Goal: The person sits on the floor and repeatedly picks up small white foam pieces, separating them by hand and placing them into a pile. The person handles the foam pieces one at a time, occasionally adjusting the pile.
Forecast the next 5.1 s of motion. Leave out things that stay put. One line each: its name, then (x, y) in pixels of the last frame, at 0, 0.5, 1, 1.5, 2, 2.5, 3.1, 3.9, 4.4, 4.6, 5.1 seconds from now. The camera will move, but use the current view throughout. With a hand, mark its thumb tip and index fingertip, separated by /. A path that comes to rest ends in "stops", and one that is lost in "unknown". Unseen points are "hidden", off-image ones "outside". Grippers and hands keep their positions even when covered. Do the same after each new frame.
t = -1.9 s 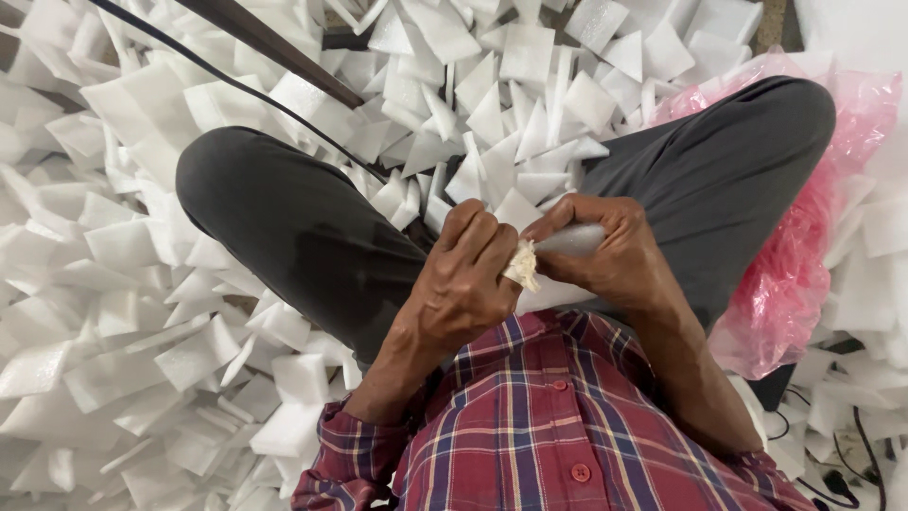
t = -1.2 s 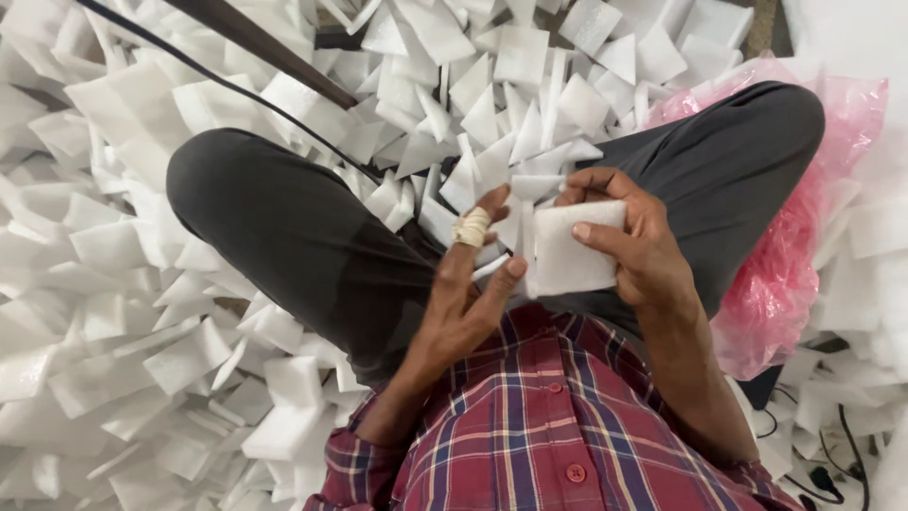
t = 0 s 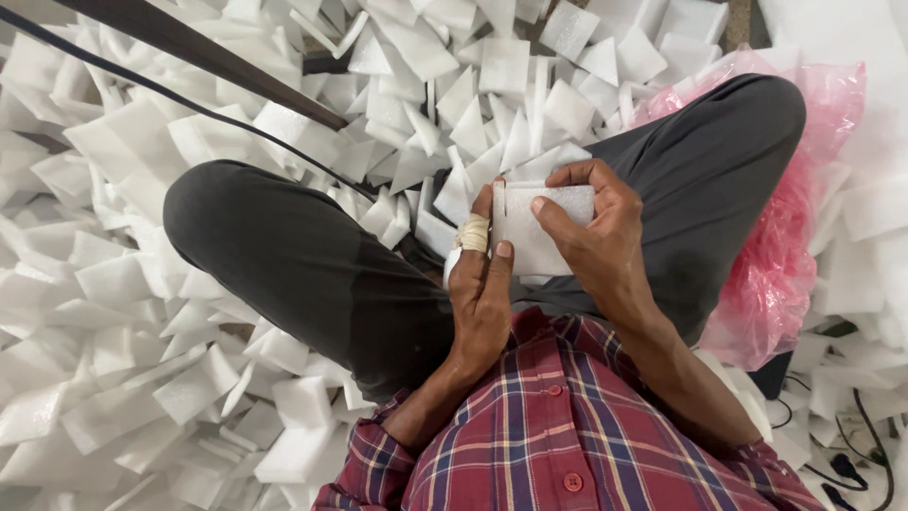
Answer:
white foam corner piece: (545, 230) (544, 225) (550, 211) (546, 99) (521, 20) (519, 190) (525, 210) (511, 16) (519, 22) (537, 51) (540, 176)
left hand: (504, 248)/(484, 190) (500, 241)/(489, 189) (469, 225)/(496, 165) (407, 107)/(480, 35) (451, 50)/outside (514, 214)/(475, 148) (515, 234)/(486, 170) (461, 87)/(440, 54) (471, 92)/(460, 78) (492, 135)/(480, 119) (501, 234)/(488, 218)
right hand: (538, 202)/(549, 188) (537, 196)/(548, 181) (548, 176)/(556, 157) (545, 56)/(558, 33) outside (497, 166)/(506, 149) (517, 193)/(520, 163) (511, 66)/(504, 62) (517, 87)/(511, 77) (539, 130)/(533, 121) (572, 233)/(554, 208)

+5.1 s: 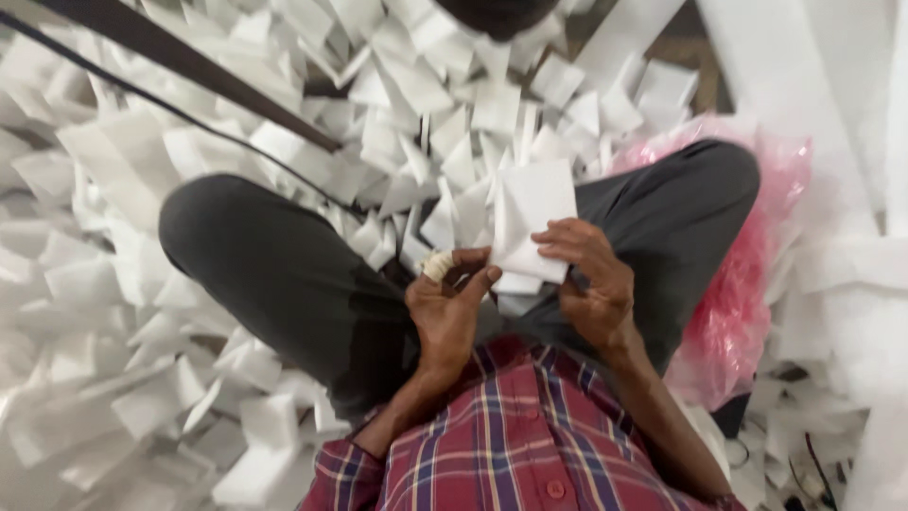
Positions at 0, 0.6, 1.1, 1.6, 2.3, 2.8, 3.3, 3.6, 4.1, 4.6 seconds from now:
white foam corner piece: (535, 220) (520, 270) (535, 269) (546, 244) (515, 189) (530, 263) (530, 268) (533, 272) (566, 295) (572, 297)
left hand: (496, 271)/(484, 254) (484, 267)/(480, 228) (495, 255)/(490, 219) (497, 221)/(502, 196) (471, 172)/(476, 145) (500, 246)/(510, 230) (502, 258)/(510, 234) (499, 257)/(518, 246) (532, 277)/(550, 245) (545, 284)/(566, 246)
right hand: (562, 274)/(546, 249) (577, 286)/(564, 273) (559, 251)/(575, 196) (570, 220)/(581, 168) (531, 166)/(534, 133) (549, 250)/(546, 233) (554, 252)/(552, 237) (562, 256)/(562, 245) (598, 281)/(606, 261) (607, 285)/(615, 266)

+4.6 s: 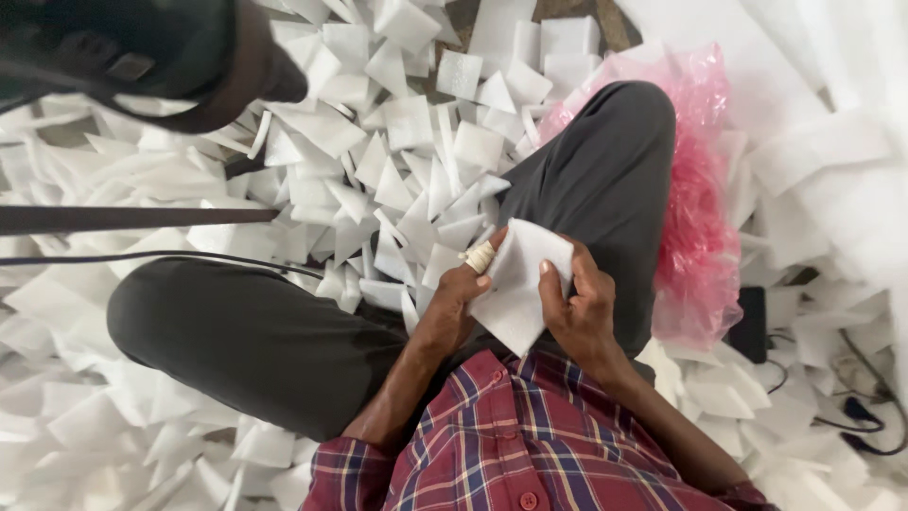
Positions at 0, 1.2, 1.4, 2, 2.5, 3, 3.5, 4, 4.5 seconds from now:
white foam corner piece: (521, 282) (521, 240) (590, 117) hidden hidden hidden hidden hidden hidden
folded white foam piece: hidden hidden hidden hidden (435, 8) (452, 111) (534, 85) (467, 157) hidden
left hand: (488, 280)/(504, 232) (472, 242)/(488, 224) (448, 235)/(460, 219) (418, 216)/(438, 213) (399, 250)/(418, 247) (483, 242)/(477, 246) (472, 234)/(448, 234) (454, 229)/(415, 214) (439, 226)/(426, 215)
right hand: (548, 261)/(550, 239) (527, 209)/(511, 173) (550, 126)/(525, 113) (459, 37)/outside (433, 40)/outside (473, 125)/(455, 98) (551, 106)/(549, 58) (490, 186)/(481, 166) (600, 24)/outside

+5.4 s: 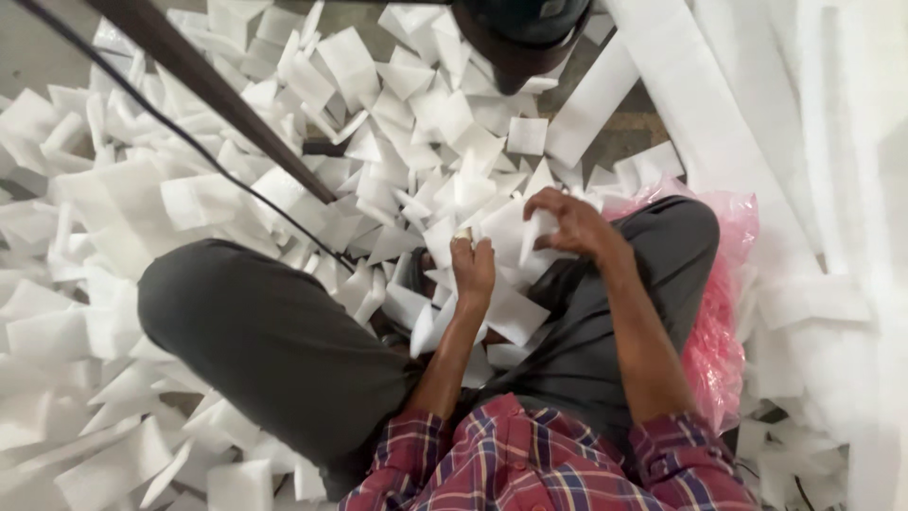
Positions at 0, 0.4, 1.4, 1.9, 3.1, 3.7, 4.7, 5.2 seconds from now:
folded white foam piece: (519, 233) (544, 276) hidden hidden hidden hidden hidden hidden
white foam corner piece: hidden (479, 250) (600, 193) (592, 184) (564, 208) (543, 203) (556, 301) (550, 308)
left hand: (484, 239)/(481, 241) (465, 241)/(485, 225) (515, 280)/(502, 272) (433, 218)/(424, 221) (449, 288)/(456, 286) (466, 294)/(471, 294) (496, 314)/(489, 279) (516, 321)/(504, 314)
right hand: (538, 249)/(532, 216) (556, 287)/(540, 262) (614, 201)/(615, 184) (604, 204)/(619, 173) (581, 199)/(577, 187) (560, 210)/(564, 187) (568, 308)/(596, 270) (553, 328)/(554, 305)

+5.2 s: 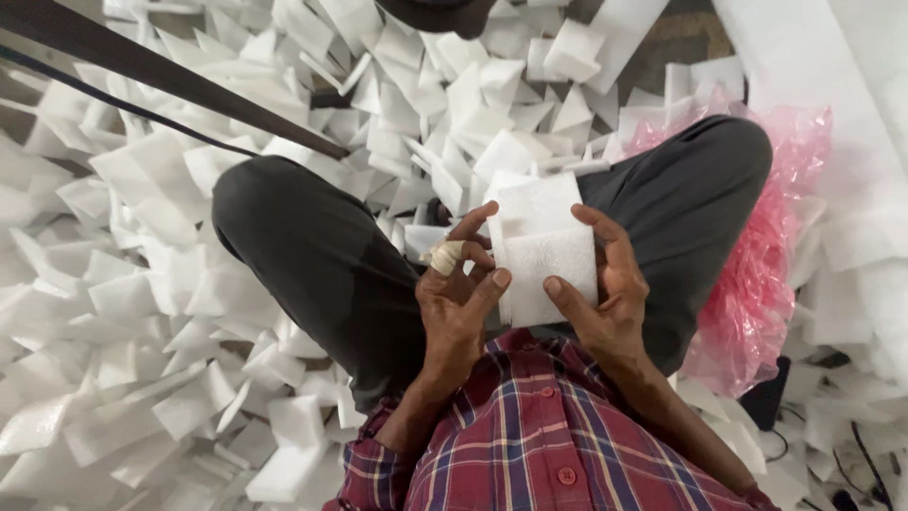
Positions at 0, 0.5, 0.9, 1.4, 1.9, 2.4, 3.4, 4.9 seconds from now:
white foam corner piece: (543, 255) (550, 241) (548, 238) (540, 219) (530, 143) (518, 30) (548, 206) (582, 241)
left hand: (504, 273)/(489, 268) (511, 277)/(494, 225) (518, 282)/(494, 218) (475, 236)/(491, 183) (399, 166)/(473, 103) (394, 34)/(437, 3) (478, 235)/(499, 177) (527, 262)/(513, 210)
right hand: (549, 276)/(554, 250) (555, 262)/(571, 221) (552, 259)/(579, 204) (538, 233)/(567, 169) (531, 155)/(556, 87) (506, 16)/outside (539, 223)/(568, 161) (577, 231)/(603, 185)

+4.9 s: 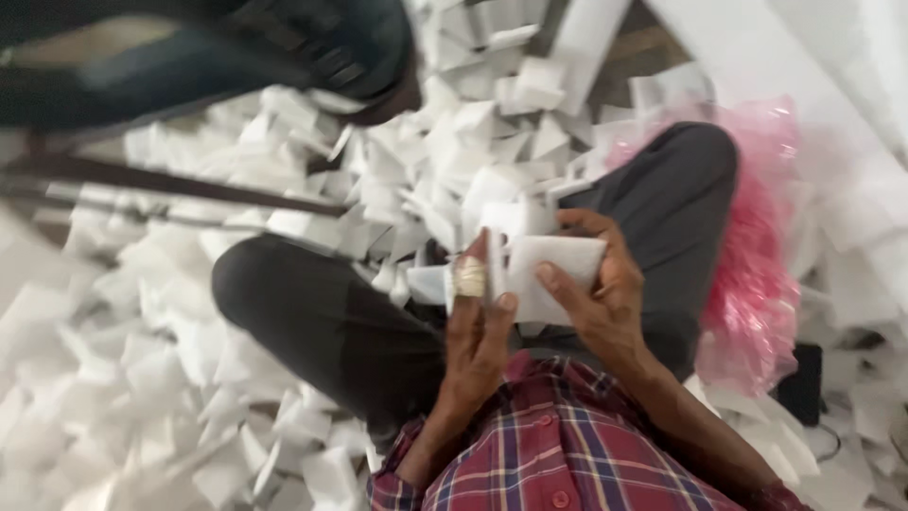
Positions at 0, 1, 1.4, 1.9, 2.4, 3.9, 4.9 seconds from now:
white foam corner piece: (550, 277) (530, 292) (525, 292) (518, 265) (503, 152) (535, 293) (476, 237)
left hand: (504, 304)/(485, 256) (490, 305)/(480, 249) (487, 299)/(476, 251) (415, 293)/(454, 229) (360, 165)/(429, 149) (557, 342)/(489, 246) (412, 264)/(439, 244)
right hand: (541, 269)/(560, 223) (519, 266)/(525, 255) (511, 264)/(517, 255) (499, 236)/(503, 226) (469, 92)/(471, 82) (532, 265)/(527, 258) (522, 219)/(514, 191)

